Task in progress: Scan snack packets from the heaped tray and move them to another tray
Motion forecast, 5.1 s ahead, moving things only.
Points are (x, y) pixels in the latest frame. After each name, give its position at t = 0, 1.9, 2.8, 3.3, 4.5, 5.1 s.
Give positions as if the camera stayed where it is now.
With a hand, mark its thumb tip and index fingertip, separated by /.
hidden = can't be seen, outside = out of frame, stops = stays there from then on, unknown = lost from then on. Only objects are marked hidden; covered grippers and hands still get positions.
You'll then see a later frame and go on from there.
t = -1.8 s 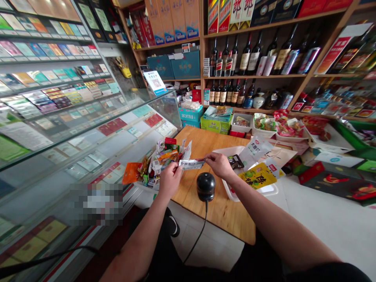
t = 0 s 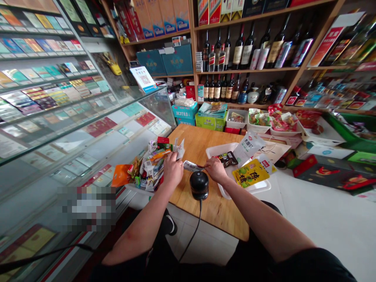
small white and red snack packet: (192, 166) (233, 177) stops
left hand: (183, 164)/(184, 166) (232, 195)/(237, 192) (168, 180)/(167, 177) (166, 175)/(169, 178) (148, 184)/(151, 181) (178, 199)/(176, 189)
right hand: (206, 167)/(205, 168) (239, 165)/(237, 164) (188, 195)/(185, 196) (183, 203)/(180, 205) (177, 194)/(177, 198) (178, 211)/(174, 198)

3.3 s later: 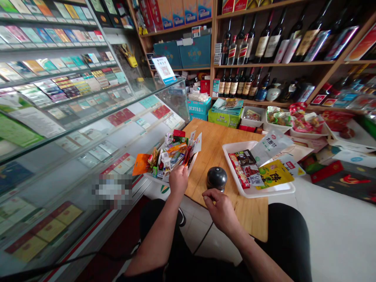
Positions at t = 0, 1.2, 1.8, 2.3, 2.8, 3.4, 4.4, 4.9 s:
orange snack pouch: hidden (188, 179) (191, 174) (189, 171) (187, 160) (194, 165) (209, 157) (224, 155)
black barcode scanner: (217, 179) (217, 179) (217, 179) (216, 179) (214, 180) (217, 191) (220, 186) (220, 186)
left hand: (186, 167)/(188, 171) (173, 174)/(174, 171) (205, 191)/(201, 181) (195, 183)/(193, 177) (192, 173)/(190, 168) (198, 177)/(196, 172) (208, 168)/(205, 161) (214, 165)/(213, 159)
right hand: (207, 196)/(203, 198) (201, 187)/(200, 190) (204, 203)/(201, 189) (217, 182)/(214, 175) (212, 180)/(215, 163) (219, 200)/(220, 175) (232, 171)/(231, 160) (232, 158)/(232, 164)

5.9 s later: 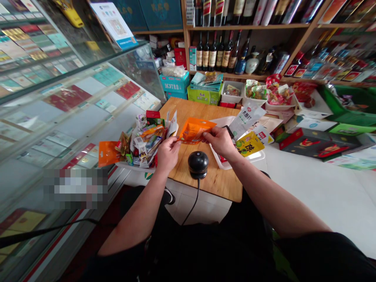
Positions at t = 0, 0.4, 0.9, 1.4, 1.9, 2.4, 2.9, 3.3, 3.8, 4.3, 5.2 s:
orange snack pouch: (196, 131) (199, 132) (200, 133) (200, 134) (200, 135) (200, 135) (208, 130) (238, 132) (265, 138) (265, 139) (265, 141)
left hand: (180, 142)/(180, 139) (182, 141)/(183, 139) (182, 141)/(185, 139) (181, 141)/(184, 139) (183, 142)/(185, 141) (183, 142)/(185, 141) (190, 137)/(192, 137) (215, 139)/(218, 140) (241, 149)/(244, 140) (252, 158)/(250, 148) (256, 157)/(252, 145)
right hand: (204, 133)/(204, 137) (207, 135)/(207, 140) (207, 136)/(206, 136) (209, 137)/(207, 136) (210, 138)/(208, 136) (209, 138)/(207, 137) (217, 129)/(215, 131) (243, 132)/(242, 132) (273, 143)/(272, 145) unknown

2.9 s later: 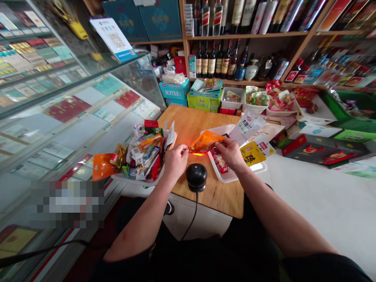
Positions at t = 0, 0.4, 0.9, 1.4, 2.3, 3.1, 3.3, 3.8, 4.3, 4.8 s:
orange snack pouch: (206, 143) (237, 146) (267, 151) (267, 152) (267, 154) hidden hidden hidden hidden hidden
dark brown plum snack pouch: hidden hidden hidden hidden hidden hidden hidden hidden (149, 164) (159, 162)
left hand: (187, 150)/(189, 150) (213, 153)/(216, 154) (241, 163)/(244, 153) (253, 172)/(251, 160) (257, 171)/(252, 157) (192, 173)/(188, 163) (166, 166)/(162, 160) (158, 161)/(161, 163) (132, 159)/(136, 158) (141, 158)/(146, 155)
right hand: (215, 143)/(214, 143) (243, 146)/(242, 145) (275, 157)/(274, 159) unknown

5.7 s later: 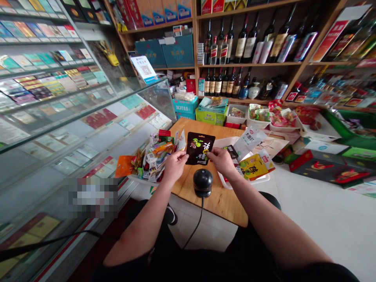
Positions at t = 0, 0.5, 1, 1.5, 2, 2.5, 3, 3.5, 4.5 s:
dark brown plum snack pouch: (200, 149) (202, 152) (202, 154) (208, 150) (232, 150) (249, 163) (247, 164) (249, 166) (251, 168)
left hand: (188, 155)/(189, 155) (191, 156)/(192, 157) (191, 157)/(192, 158) (195, 154)/(196, 155) (227, 159)/(228, 159) (251, 174)/(252, 175) (252, 176)/(252, 174) (254, 185)/(253, 179) (196, 241)/(199, 245)
right hand: (208, 153)/(211, 158) (210, 156)/(214, 161) (210, 157)/(212, 162) (215, 154)/(215, 158) (241, 148)/(237, 149) (255, 157)/(249, 157) (256, 156)/(252, 164) (259, 168)/(257, 167) (210, 231)/(210, 238)

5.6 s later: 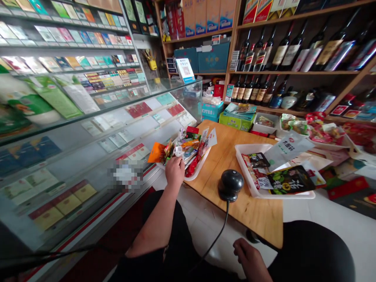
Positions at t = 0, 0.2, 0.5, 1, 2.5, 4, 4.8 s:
slim dark and white snack stick packet: hidden (178, 153) (208, 151) (222, 158) (227, 162) (265, 150) (254, 153)
left hand: (183, 161)/(184, 157) (181, 156)/(182, 152) (203, 149)/(201, 149) (216, 154)/(215, 155) (222, 159)/(222, 160) (260, 151)/(263, 148) (247, 159)/(249, 161)
right hand: (235, 243)/(235, 253) (231, 238)/(230, 246) (238, 173)/(235, 174) (232, 159)/(230, 160) (239, 164)/(235, 164) (272, 154)/(272, 152) (212, 251)/(199, 226)

